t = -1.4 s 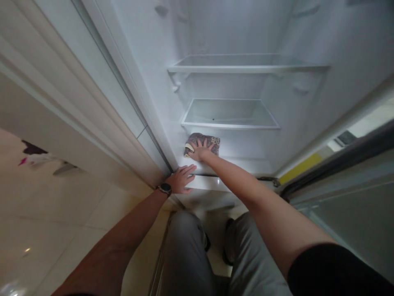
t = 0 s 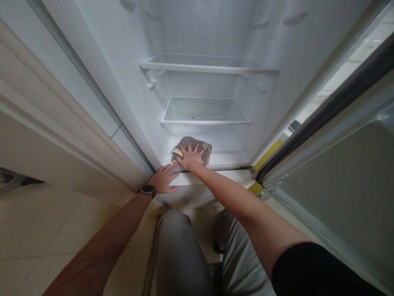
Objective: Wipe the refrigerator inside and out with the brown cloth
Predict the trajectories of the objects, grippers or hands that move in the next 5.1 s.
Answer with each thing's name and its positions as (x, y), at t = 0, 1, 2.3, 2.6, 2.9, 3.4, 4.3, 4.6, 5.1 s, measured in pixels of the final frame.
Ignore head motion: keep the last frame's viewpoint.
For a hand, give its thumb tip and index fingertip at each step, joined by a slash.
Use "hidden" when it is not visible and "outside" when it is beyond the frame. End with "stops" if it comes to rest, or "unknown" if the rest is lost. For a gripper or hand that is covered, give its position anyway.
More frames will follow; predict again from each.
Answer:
brown patterned cloth: (192, 150) (217, 142) (227, 140) (226, 139) stops
right hand: (176, 157)/(181, 147) (202, 147)/(207, 138) (216, 144)/(220, 136) (216, 144)/(219, 136) (215, 144)/(219, 136) (214, 143)/(219, 135) stops

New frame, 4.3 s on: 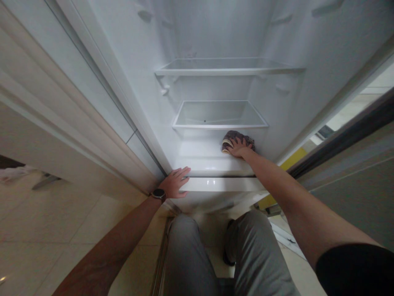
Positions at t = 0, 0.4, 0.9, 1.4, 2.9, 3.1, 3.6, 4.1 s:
brown patterned cloth: (238, 141) (238, 142) (237, 141) hidden (236, 140) (230, 140) (199, 140) (218, 136)

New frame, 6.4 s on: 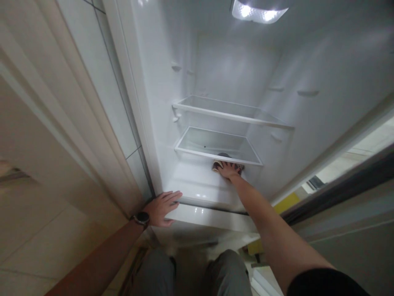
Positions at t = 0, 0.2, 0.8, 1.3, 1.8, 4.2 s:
brown patterned cloth: (222, 164) (232, 166) (232, 169) (232, 171) hidden (225, 172)

